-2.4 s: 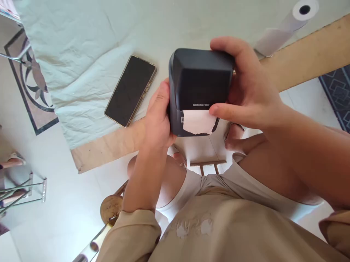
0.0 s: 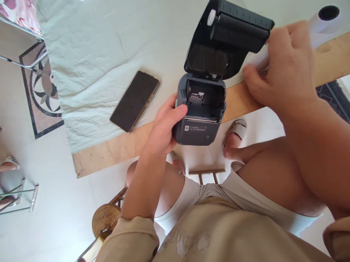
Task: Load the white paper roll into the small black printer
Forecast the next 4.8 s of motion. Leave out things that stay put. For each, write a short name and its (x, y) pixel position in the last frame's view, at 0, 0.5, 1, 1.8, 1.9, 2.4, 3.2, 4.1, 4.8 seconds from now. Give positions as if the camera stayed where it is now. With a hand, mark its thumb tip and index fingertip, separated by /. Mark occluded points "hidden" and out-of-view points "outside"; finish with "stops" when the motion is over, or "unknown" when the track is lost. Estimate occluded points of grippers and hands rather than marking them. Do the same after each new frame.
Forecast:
small black printer: (200, 108) (200, 108) (199, 111) (204, 117) (204, 117) (203, 114) (196, 106) stops
thin white paper roll: (260, 58) (273, 55) (208, 101) (210, 114) (212, 113) (252, 97) (253, 86) (241, 84) (239, 93)
left hand: (186, 99)/(195, 97) (188, 100)/(194, 98) (188, 98)/(191, 96) (200, 105)/(200, 97) (199, 105)/(199, 99) (196, 103)/(196, 97) (180, 96)/(184, 97) (183, 97)/(185, 98) (181, 95)/(186, 96)
right hand: (245, 72)/(251, 43) (259, 54)/(266, 23) (208, 99)/(199, 101) (215, 111)/(201, 113) (215, 111)/(202, 112) (231, 111)/(253, 79) (248, 79)/(251, 71) (243, 95)/(240, 89) (264, 74)/(235, 93)

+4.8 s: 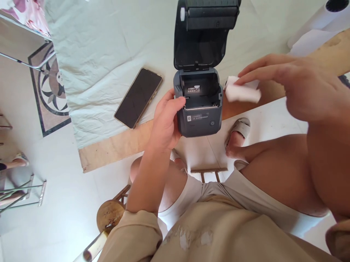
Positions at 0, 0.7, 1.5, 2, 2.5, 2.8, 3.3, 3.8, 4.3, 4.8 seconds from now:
thin white paper roll: (241, 89) (258, 71) (208, 91) (199, 94) (202, 103) (203, 105) (206, 125) (206, 126) (204, 128) (205, 102)
left hand: (183, 89)/(188, 92) (183, 91)/(189, 93) (191, 94)/(189, 91) (189, 93)/(190, 90) (201, 114)/(187, 89) (201, 117)/(189, 90) (204, 122)/(192, 91) (197, 103)/(195, 84) (181, 91)/(190, 86) (194, 97)/(195, 86)
right hand: (266, 67)/(237, 89) (253, 73)/(250, 67) (217, 96)/(204, 76) (209, 88)/(204, 97) (256, 71)/outside (262, 64)/(266, 20) (234, 69)/(225, 55) (202, 109)/(205, 72) (213, 122)/(208, 72) (251, 54)/(261, 62)

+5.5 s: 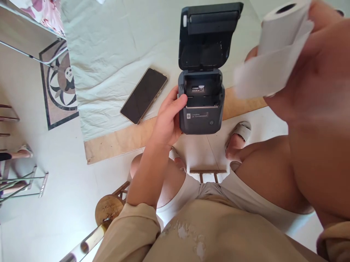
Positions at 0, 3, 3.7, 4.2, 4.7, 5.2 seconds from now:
thin white paper roll: (280, 44) (240, 68) stops
left hand: (187, 93)/(192, 86) (205, 116)/(194, 88) (195, 96)/(200, 86) (182, 88)/(198, 84) (184, 87)/(194, 93) (183, 90)/(194, 91)
right hand: (261, 58)/(259, 39) (223, 97)/(219, 74) (211, 108)/(213, 82) (212, 107)/(214, 82) (205, 172)/(210, 171) (174, 196)/(162, 175)

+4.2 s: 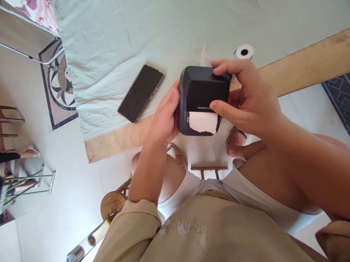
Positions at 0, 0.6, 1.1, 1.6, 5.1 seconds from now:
white paper roll with wide black core: (203, 122) (203, 122) (203, 121) (202, 121) (288, 33)
left hand: (177, 86)/(194, 80) (179, 84)/(190, 90) (178, 87)/(190, 88) (177, 88)/(191, 89) (184, 89)/(193, 82)
right hand: (210, 104)/(210, 78) (202, 171)/(208, 169) (175, 193)/(162, 173) (193, 238)/(183, 227) (268, 58)/(284, 21)

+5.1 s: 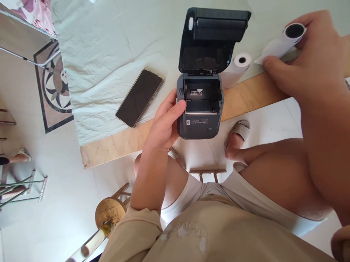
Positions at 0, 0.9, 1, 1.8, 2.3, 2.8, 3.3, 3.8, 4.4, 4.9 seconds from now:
thin white paper roll: (237, 68) (257, 68) (253, 75) (259, 77) (237, 86) (214, 96) (210, 91) (225, 90) (205, 97) (203, 108)
left hand: (186, 95)/(193, 87) (186, 94)/(195, 91) (186, 95)/(195, 91) (188, 91)/(199, 90) (190, 95)/(197, 91) (193, 97)/(196, 89) (191, 94)/(198, 87) (193, 98)/(198, 87) (191, 97)/(197, 88) (201, 111)/(198, 90)
right hand: (266, 65)/(281, 30) (246, 75)/(249, 60) (242, 77)/(245, 64) (240, 84)/(250, 53) unknown

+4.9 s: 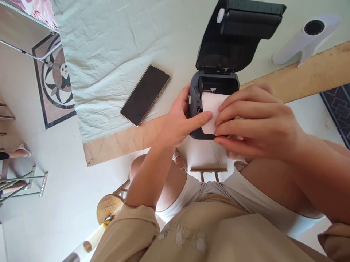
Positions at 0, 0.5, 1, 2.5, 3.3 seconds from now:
thin white paper roll: (214, 106) (220, 110) (217, 128) (213, 128) (218, 104)
left hand: (213, 110)/(208, 88) (217, 126)/(196, 73) (213, 118)/(202, 78) (186, 84)/(206, 92) (209, 94)/(213, 91)

